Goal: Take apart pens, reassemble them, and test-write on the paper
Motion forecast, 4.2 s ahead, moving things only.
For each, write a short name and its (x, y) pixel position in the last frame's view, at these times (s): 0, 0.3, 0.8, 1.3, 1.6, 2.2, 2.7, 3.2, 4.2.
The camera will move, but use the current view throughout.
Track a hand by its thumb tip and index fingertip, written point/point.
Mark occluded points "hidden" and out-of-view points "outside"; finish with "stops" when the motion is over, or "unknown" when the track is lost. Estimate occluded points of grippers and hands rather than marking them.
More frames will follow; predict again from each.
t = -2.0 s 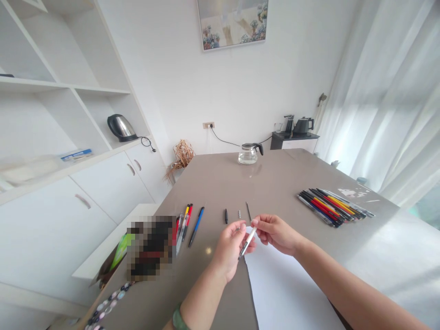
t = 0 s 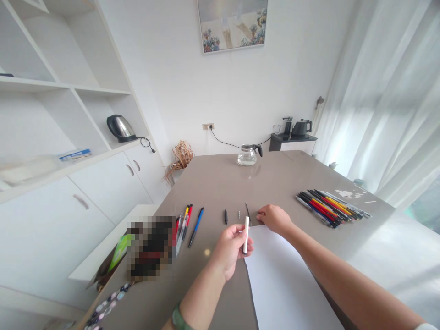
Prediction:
white pen barrel: (246, 235) (247, 234) (268, 209) (257, 224) (261, 223) (255, 222) (243, 222) (241, 222) (236, 222)
black pen clip cap: (244, 254) (245, 254) (261, 203) (246, 225) (250, 230) (263, 246) (257, 237) (257, 238) (269, 210)
left hand: (248, 229)/(249, 231) (249, 229)/(251, 231) (237, 220)/(249, 227) (250, 228)/(247, 219) (253, 231)/(251, 228) (262, 239)/(263, 246) (254, 230)/(260, 237) (253, 229)/(257, 237) (243, 226)/(247, 231)
right hand: (261, 218)/(265, 224) (261, 206)/(263, 217) (276, 215)/(278, 217) (271, 221)/(269, 222) (277, 213)/(273, 214) (264, 227)/(261, 238) (256, 241)/(254, 251) (256, 243)/(251, 251) (269, 215)/(274, 224)

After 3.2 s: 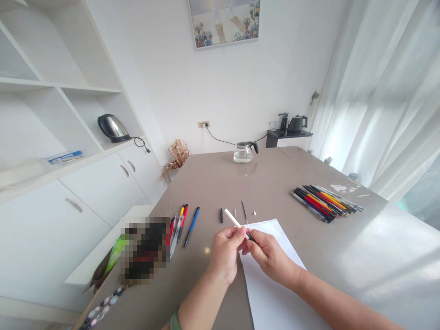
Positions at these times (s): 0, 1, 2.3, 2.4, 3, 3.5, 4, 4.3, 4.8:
white pen barrel: (234, 221) (230, 222) (241, 225) (243, 226) (265, 213) (251, 231) (247, 226) (247, 228) (249, 228)
black pen clip cap: (250, 237) (264, 208) (263, 211) stops
white pen push button: hidden hidden (250, 242) (251, 243) hidden hidden hidden (271, 209) (271, 211)
left hand: (246, 228)/(250, 235) (237, 225)/(240, 230) (246, 230)/(252, 237) (248, 231)/(254, 238) (233, 220)/(247, 229) (248, 230)/(250, 228) (238, 224)/(241, 225) (239, 226)/(242, 225) (241, 227)/(244, 227)
right hand: (249, 242)/(244, 250) (264, 212)/(269, 221) (267, 234)/(263, 242) (264, 225)/(259, 236) (272, 216)/(270, 218) (265, 225)/(264, 233) (281, 212)/(275, 208) (274, 208)/(276, 210) (272, 211)/(277, 216)

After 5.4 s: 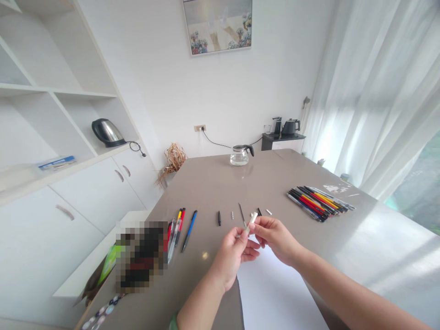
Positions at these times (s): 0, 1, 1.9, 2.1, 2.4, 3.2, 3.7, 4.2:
white pen barrel: (250, 224) (279, 206) (282, 210) stops
left hand: (246, 232)/(253, 237) (279, 306)/(277, 266) (280, 308)/(277, 265) (280, 307)/(277, 266) (282, 306)/(277, 264) (279, 304)/(278, 262) (278, 304)/(275, 264) (279, 306)/(276, 265)
right hand: (253, 225)/(252, 234) (280, 207)/(285, 213) (269, 249)/(271, 257) (269, 249)/(269, 257) (268, 248)/(272, 258) (265, 248)/(267, 258) stops

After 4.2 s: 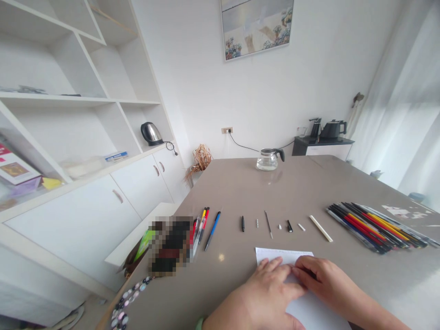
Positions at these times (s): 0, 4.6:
white pen barrel: (320, 228) (267, 232)
left hand: outside/(313, 294) (266, 239)/(269, 252)
right hand: (296, 269)/(302, 282) (321, 239)/(323, 244)

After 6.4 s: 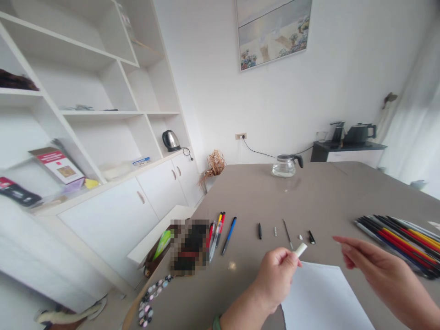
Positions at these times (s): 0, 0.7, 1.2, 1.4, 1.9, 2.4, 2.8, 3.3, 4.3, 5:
white pen barrel: (298, 252) (309, 257) (311, 259) (312, 258) (292, 251) (281, 244) (280, 244) (298, 250) (311, 264) (316, 265)
black pen clip cap: (311, 237) (311, 237) (311, 237) (311, 237) (311, 237) (311, 237) (309, 234) (316, 237) (321, 237) (321, 237)
left hand: (294, 253)/(301, 267) (308, 260)/(309, 263) (309, 262)/(312, 265) (309, 261)/(312, 266) (294, 248)/(302, 256) (282, 240)/(282, 243) (283, 242)/(283, 244) (299, 258)/(301, 256) (310, 269)/(313, 280) (314, 270)/(318, 276)
right hand: (345, 248)/(335, 240) (339, 258)/(334, 254) (335, 263)/(329, 263) (333, 264)/(324, 263) (348, 246)/(342, 241) (326, 245)/(324, 249) (314, 238)/(319, 243) (319, 236)/(315, 243) (331, 256)/(319, 254) (332, 257)/(329, 258)

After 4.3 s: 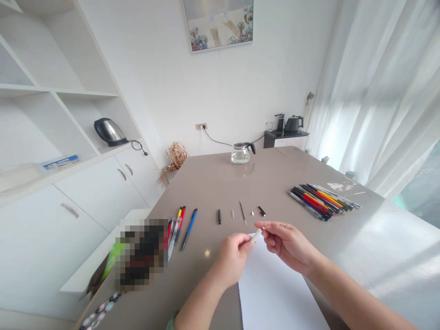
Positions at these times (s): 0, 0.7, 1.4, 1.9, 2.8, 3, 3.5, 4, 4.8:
white pen barrel: (255, 237) (258, 236) (256, 236) (237, 228) (234, 222) (238, 229) (234, 227) (261, 222) (247, 246)
left hand: (253, 241)/(257, 249) (256, 241)/(260, 245) (253, 240)/(258, 243) (241, 230)/(241, 231) (242, 230)/(243, 228) (243, 230)/(243, 228) (238, 226)/(240, 227) (238, 227)/(248, 229) (251, 242)/(256, 251)
right hand: (268, 225)/(260, 227) (268, 227)/(267, 228) (272, 222)/(262, 224) (265, 214)/(268, 217) (272, 218)/(268, 223) (276, 215)/(276, 222) (269, 214)/(272, 218) (266, 219)/(265, 224) (261, 230)/(258, 233)

